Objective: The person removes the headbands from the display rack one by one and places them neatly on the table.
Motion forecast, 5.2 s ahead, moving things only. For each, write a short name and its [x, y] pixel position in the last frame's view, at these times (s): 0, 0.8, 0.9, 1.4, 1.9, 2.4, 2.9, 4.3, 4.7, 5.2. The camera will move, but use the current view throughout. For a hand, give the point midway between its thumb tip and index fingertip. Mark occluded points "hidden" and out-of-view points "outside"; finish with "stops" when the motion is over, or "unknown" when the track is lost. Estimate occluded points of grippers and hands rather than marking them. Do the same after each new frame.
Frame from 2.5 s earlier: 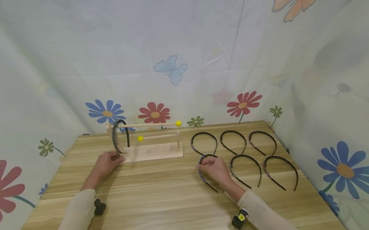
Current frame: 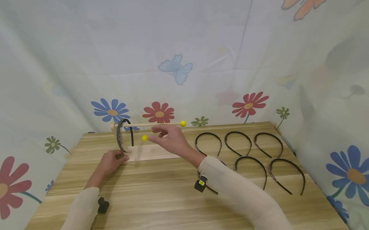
black toothed comb headband: [124, 134] [124, 134] [124, 134] [124, 134] [123, 135] [128, 130] [137, 127] [157, 118] [166, 116] [177, 114]
right hand: [147, 134] [123, 140] [121, 141] [116, 141] [116, 141] [123, 138] [132, 135] [153, 127] [161, 123] [170, 120]

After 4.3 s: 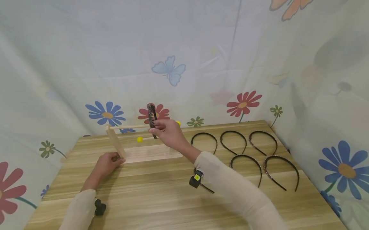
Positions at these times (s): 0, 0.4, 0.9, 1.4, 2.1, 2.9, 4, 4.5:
black toothed comb headband: [152, 119] [161, 117] [172, 115] [176, 118] [177, 133] [174, 158] [176, 174] [174, 176]
right hand: [147, 128] [155, 124] [164, 121] [167, 122] [164, 134] [157, 158] [158, 173] [156, 174]

